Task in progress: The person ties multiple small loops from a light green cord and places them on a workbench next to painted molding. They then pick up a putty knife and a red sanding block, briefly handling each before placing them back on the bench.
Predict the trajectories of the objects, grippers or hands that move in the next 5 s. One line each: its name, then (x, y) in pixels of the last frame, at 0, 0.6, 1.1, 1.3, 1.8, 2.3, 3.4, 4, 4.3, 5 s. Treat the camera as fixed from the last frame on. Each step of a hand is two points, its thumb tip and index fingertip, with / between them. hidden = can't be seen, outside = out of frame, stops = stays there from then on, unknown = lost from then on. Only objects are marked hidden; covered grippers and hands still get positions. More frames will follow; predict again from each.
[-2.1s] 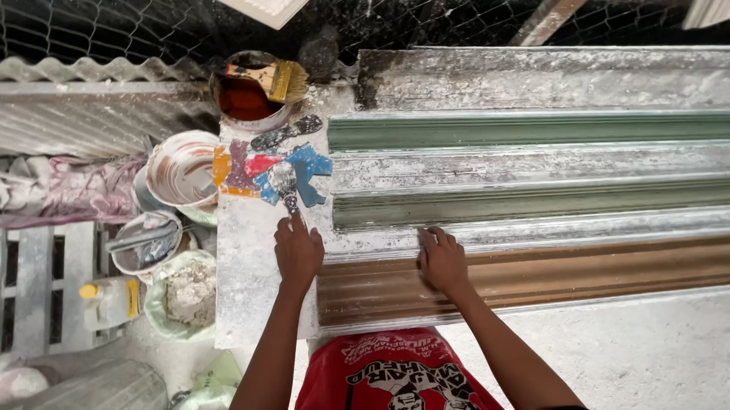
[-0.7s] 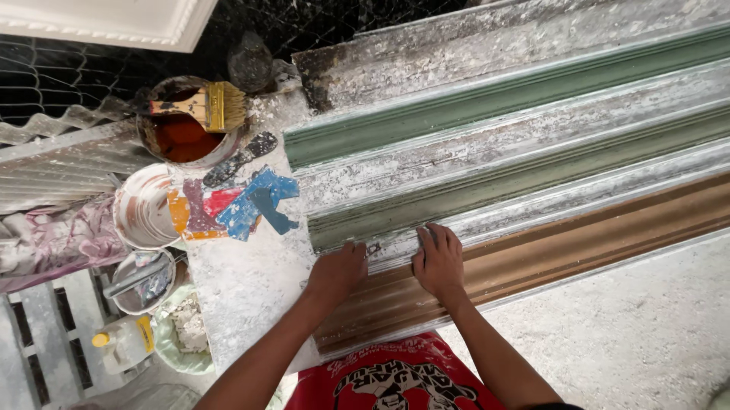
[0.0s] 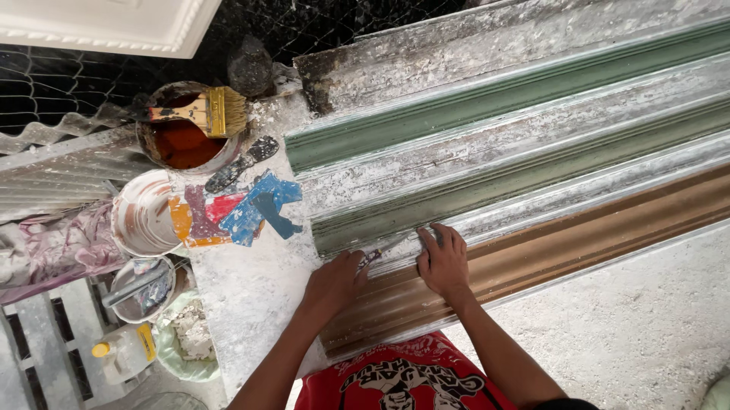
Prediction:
putty knife with purple patterned handle: (380, 248) (249, 187) (217, 188) stops
red plastic scraper: (222, 206) (222, 206) (222, 206) (222, 206) (222, 206) (222, 206) (222, 206) (222, 206) (222, 206) (238, 206)
bright blue plastic scraper: (258, 205) (258, 205) (258, 205) (252, 197) (261, 189) (249, 196) (245, 190) (257, 186) (258, 183) (270, 189)
dark teal plastic scraper: (275, 216) (275, 216) (275, 216) (266, 199) (258, 188) (248, 195) (226, 195) (237, 191) (241, 191) (255, 194)
mauve plastic scraper: (198, 213) (198, 213) (198, 213) (198, 213) (198, 213) (202, 210) (229, 209) (247, 207) (254, 210) (264, 216)
left hand: (365, 271)/(358, 260) (251, 205)/(261, 214) (273, 199)/(254, 189) (302, 194)/(269, 185) (271, 198)/(264, 177) (279, 205)/(275, 201) (241, 244)/(235, 237) (234, 202)/(234, 197) (235, 201)/(242, 191) (248, 200)/(254, 200)
right hand: (423, 251)/(418, 228) (401, 235)/(401, 226) (380, 249)/(384, 244) (378, 254)/(381, 248) (386, 256)/(388, 248) (365, 260)/(365, 254) (345, 268)/(339, 269) (338, 226)/(334, 225) (295, 197)/(298, 186) (278, 179)/(293, 171)

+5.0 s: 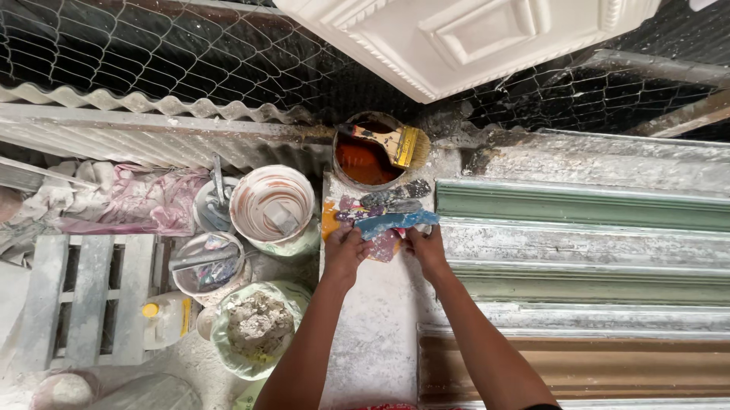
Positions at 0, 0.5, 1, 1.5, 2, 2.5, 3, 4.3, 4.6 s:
red plastic scraper: (400, 232) (394, 237) (413, 265) (410, 305) (377, 317) (363, 318) (332, 341) (224, 216) (223, 208)
bright blue plastic scraper: (397, 221) (395, 227) (391, 223) (380, 228) stops
dark teal plastic scraper: (382, 221) (377, 225) (378, 223) (364, 224) stops
mauve plastic scraper: (380, 243) (379, 247) (373, 242) (362, 240) stops
left hand: (361, 222)/(361, 223) (358, 227)/(357, 227) (357, 222)/(356, 222) (378, 276)/(378, 265) (344, 287)/(349, 275) (331, 293)/(337, 285) (300, 333)/(302, 327) (229, 219)/(220, 220) (236, 253)/(238, 250)
right hand: (402, 214)/(412, 211) (407, 223)/(406, 227) (440, 282)/(445, 290) (433, 311)/(441, 321) (411, 316)/(420, 325) (403, 292)/(409, 312) (368, 311)/(366, 293) unknown

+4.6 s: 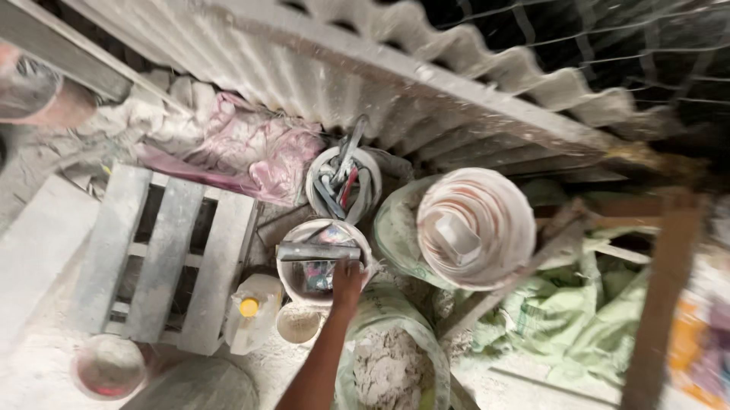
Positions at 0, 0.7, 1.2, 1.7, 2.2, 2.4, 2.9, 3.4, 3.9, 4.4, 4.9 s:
orange plastic scraper: (686, 336) (686, 336) (686, 336) (665, 316) (695, 354) (698, 355) (715, 372) stops
left hand: (360, 249)/(357, 241) (530, 321)/(498, 277) (574, 291)/(580, 267) (572, 280)/(575, 267) (608, 315)/(585, 254) (606, 315)/(589, 256) (622, 257)/(621, 235) (657, 240)/(637, 228) (705, 157)/(666, 157) (653, 181)/(638, 152) (699, 204)/(704, 185)

